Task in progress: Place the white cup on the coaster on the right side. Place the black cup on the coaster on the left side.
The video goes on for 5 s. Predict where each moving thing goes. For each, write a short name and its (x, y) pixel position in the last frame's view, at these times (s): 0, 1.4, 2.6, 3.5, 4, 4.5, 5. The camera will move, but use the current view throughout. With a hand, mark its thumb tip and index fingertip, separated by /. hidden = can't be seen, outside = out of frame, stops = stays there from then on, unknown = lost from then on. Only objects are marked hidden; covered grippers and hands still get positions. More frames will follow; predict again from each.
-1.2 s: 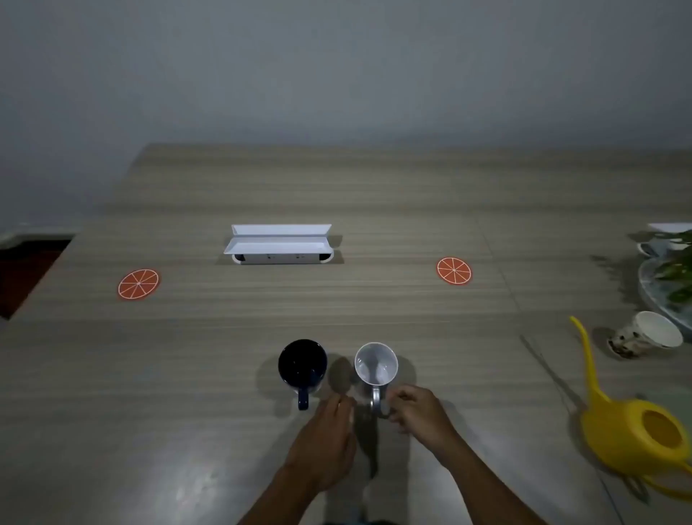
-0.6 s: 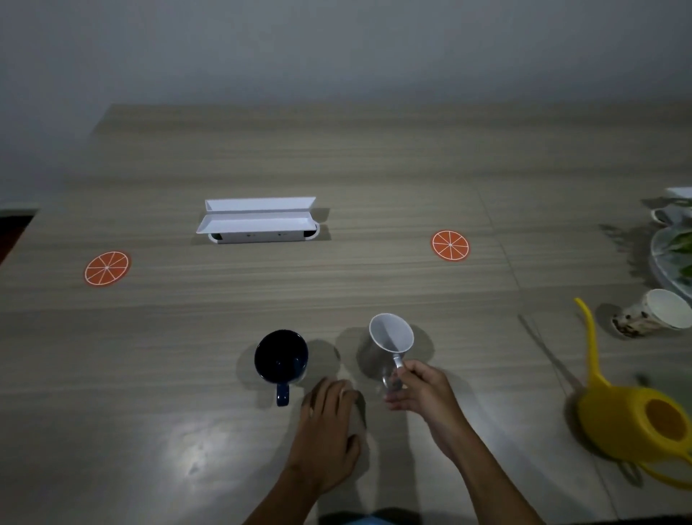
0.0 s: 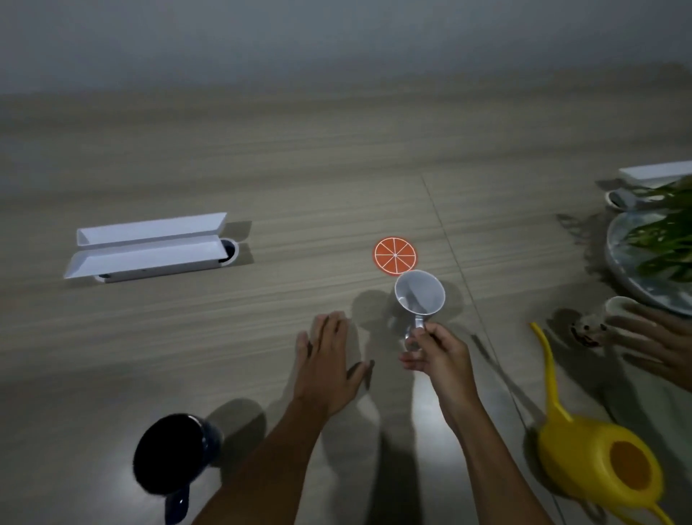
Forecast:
white cup: (416, 299) (405, 238) (403, 246) (403, 246) (403, 246) hidden hidden
black cup: (175, 455) (175, 455) (175, 455) (182, 447) (53, 441) outside outside
left hand: (367, 359)/(341, 318) (365, 350)/(343, 318) (291, 494)/(290, 446) (174, 513)/(190, 516) (12, 506)/(27, 512) outside outside
right hand: (417, 332)/(408, 335) (413, 263)/(407, 265) (349, 459)/(371, 414) (242, 511)/(267, 448) (129, 493)/(156, 428) (37, 494)/(81, 421) (42, 488)/(86, 420)

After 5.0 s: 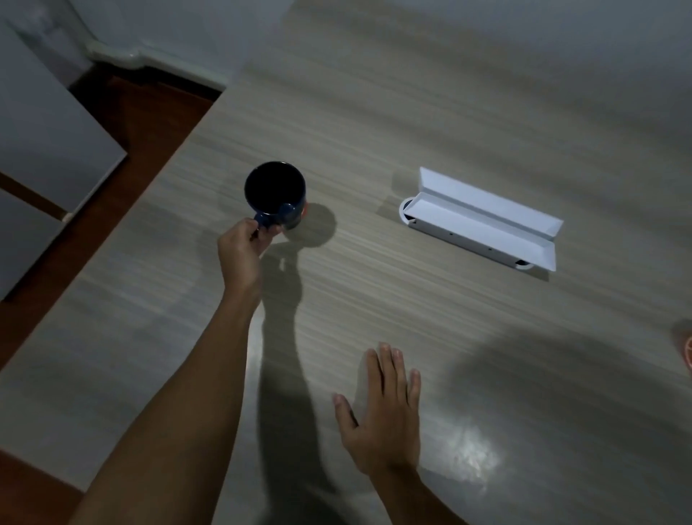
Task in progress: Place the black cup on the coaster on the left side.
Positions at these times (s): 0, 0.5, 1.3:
left hand: (256, 228)/(262, 235) (259, 216)/(264, 220) (252, 212)/(260, 215)

